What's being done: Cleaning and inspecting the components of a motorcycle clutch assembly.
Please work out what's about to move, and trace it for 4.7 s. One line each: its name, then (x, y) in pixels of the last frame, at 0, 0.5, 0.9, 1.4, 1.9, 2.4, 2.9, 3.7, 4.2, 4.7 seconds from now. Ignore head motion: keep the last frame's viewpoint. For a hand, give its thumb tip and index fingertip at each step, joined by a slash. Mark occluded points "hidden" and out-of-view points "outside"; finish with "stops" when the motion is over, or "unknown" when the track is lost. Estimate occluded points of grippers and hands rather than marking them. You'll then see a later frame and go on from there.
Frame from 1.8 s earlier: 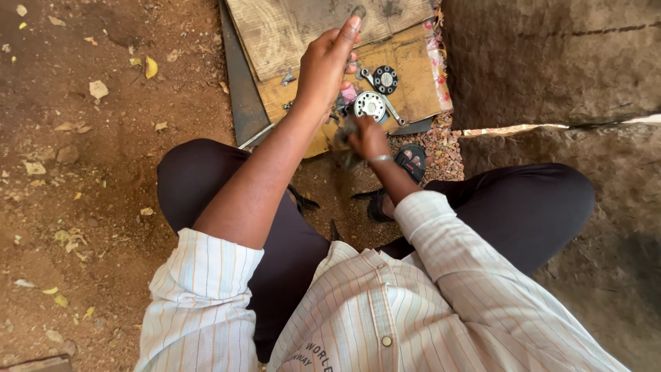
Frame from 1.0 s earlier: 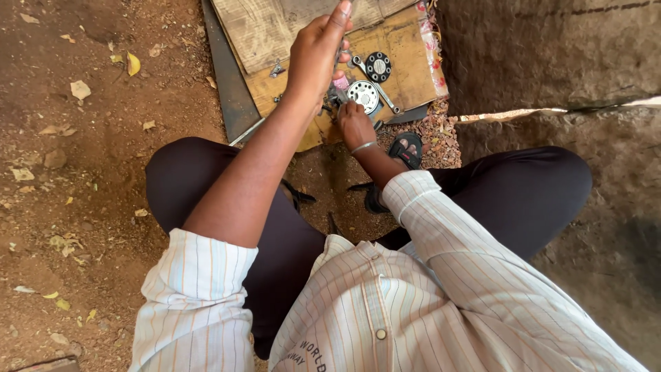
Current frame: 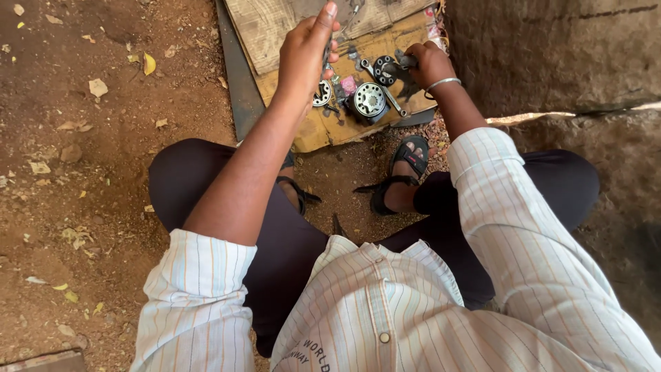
perforated round metal plate: (326, 54) (349, 61) (386, 86) (388, 113) (407, 100) (411, 96) (409, 73) (380, 49) (391, 58) (391, 62)
star-shaped gear with shaft: (370, 99) (370, 99) hidden hidden hidden hidden hidden (386, 98) stops
left hand: (331, 12)/(338, 31) (342, 10)/(366, 31) (360, 24)/(413, 45) (353, 62)/(404, 68) (354, 60)/(380, 73) (390, 82)/(387, 58) (385, 72)/(391, 74) (365, 41)/(367, 45) (375, 51)/(376, 54) (376, 53)/(376, 57)
right hand: (411, 70)/(408, 53) (393, 65)/(395, 36) (388, 131)/(422, 52) (383, 153)/(400, 74) (392, 135)/(419, 65) (403, 129)/(436, 48) (395, 113)/(436, 26) (383, 117)/(390, 88) (384, 111)/(388, 88) (384, 110)/(388, 87)

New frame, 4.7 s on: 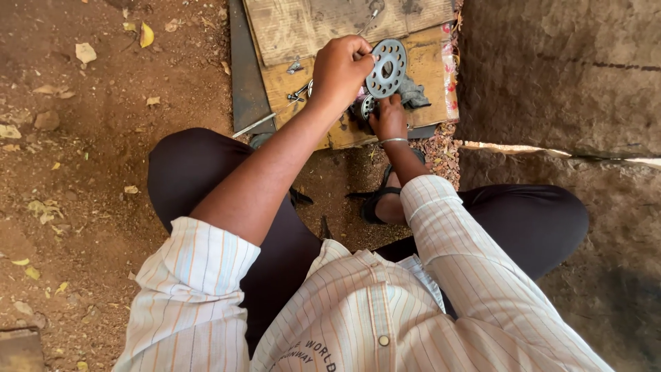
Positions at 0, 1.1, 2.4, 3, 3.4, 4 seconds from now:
perforated round metal plate: (386, 69) (369, 67) (405, 105) stops
star-shaped gear with shaft: (376, 107) (388, 110) (428, 113) (425, 111) (411, 114) (410, 114)
left hand: (372, 58)/(372, 61) (356, 56)/(355, 58) (387, 89)/(391, 88) (385, 87)/(390, 87) (393, 93)/(399, 92) (394, 92)/(397, 92)
right hand: (372, 117)/(379, 95) (387, 116)/(394, 99) (428, 126)/(431, 94) (421, 123)/(426, 92) (407, 126)/(408, 97) (404, 130)/(408, 100)

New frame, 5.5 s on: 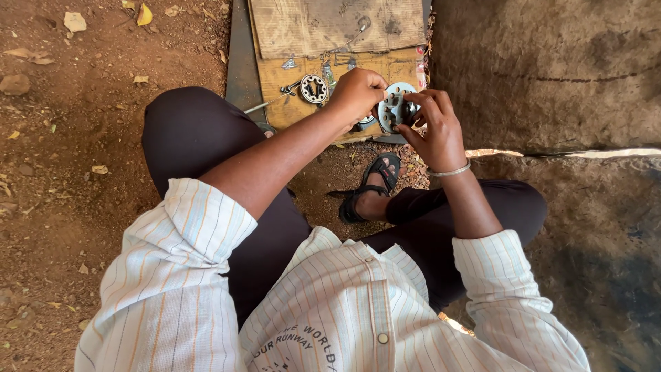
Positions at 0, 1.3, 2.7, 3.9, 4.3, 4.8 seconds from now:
perforated round metal plate: (398, 107) (397, 112) (392, 118) (380, 118) stops
star-shaped gear with shaft: (408, 111) (401, 113) (394, 119) (378, 119) stops
left hand: (387, 94)/(389, 94) (385, 99)/(387, 100) (378, 106)/(382, 106) (365, 100)/(365, 103) (369, 109)/(370, 104) (371, 112)/(372, 105)
right hand: (400, 130)/(407, 98) (397, 133)/(402, 97) (428, 117)/(436, 97) (407, 123)/(393, 122) (392, 131)/(393, 123) (387, 132)/(391, 124)

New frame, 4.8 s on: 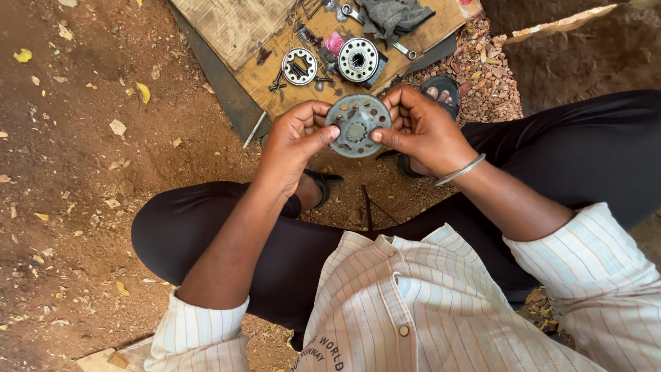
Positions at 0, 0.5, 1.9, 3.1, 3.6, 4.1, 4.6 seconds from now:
right hand: (375, 137)/(380, 116) (374, 136)/(381, 115) (382, 130)/(388, 118) (382, 130)/(387, 118) (381, 129)/(386, 118) (380, 122)/(385, 115) (375, 119)/(378, 114)

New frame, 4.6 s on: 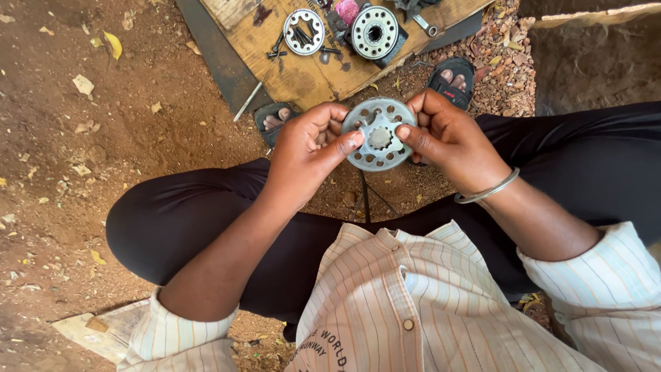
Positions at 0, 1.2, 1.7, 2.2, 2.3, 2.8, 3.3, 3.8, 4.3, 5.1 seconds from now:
perforated round metal plate: (379, 134) (377, 134) (363, 151) (364, 147) (364, 148) (365, 145) (367, 144) (370, 143) (369, 144) (368, 149)
star-shaped gear with shaft: (380, 137) (377, 137) (364, 155) (365, 151) (365, 152) (365, 154) (365, 153) (367, 150) stops
left hand: (361, 138)/(359, 126) (364, 135)/(357, 124) (355, 150)/(344, 134) (355, 148)/(344, 132) (355, 149)/(345, 132) (356, 152)/(345, 133) (356, 146)/(349, 131) (353, 139)/(349, 126) (358, 155)/(354, 128) (359, 160)/(352, 138)
right hand: (399, 131)/(401, 122) (395, 136)/(400, 124) (377, 162)/(384, 143) (380, 160)/(386, 141) (380, 161)/(386, 142) (382, 165)/(386, 139) (382, 164)/(388, 138) (383, 164)/(389, 137) (382, 160)/(389, 139) (385, 136)/(390, 142)

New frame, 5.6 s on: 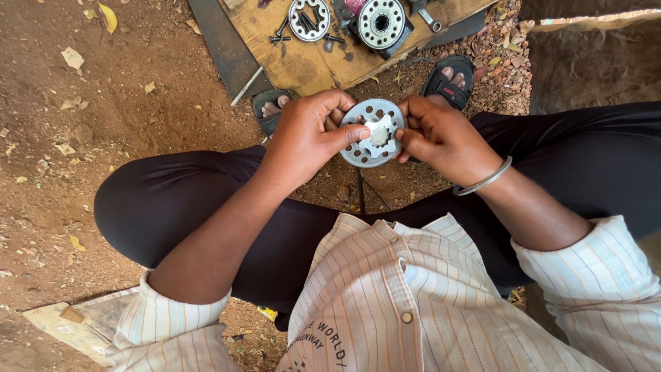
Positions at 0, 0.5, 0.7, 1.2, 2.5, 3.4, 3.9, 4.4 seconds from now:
perforated round metal plate: (372, 133) (373, 130) (373, 129) (376, 130) (375, 131) (374, 124) (371, 120) (367, 121)
left hand: (368, 134)/(357, 122) (364, 140)/(358, 115) (362, 139)/(359, 110) (360, 137)/(364, 110) (367, 134)/(360, 118) (362, 118)/(363, 105) (352, 111)/(357, 101) (349, 113)/(354, 103)
right hand: (396, 134)/(391, 126) (394, 149)/(393, 125) (393, 148)/(396, 126) (394, 139)/(400, 126) (397, 139)/(404, 129) (396, 140)/(395, 118) (391, 142)/(395, 106) (380, 153)/(374, 106)

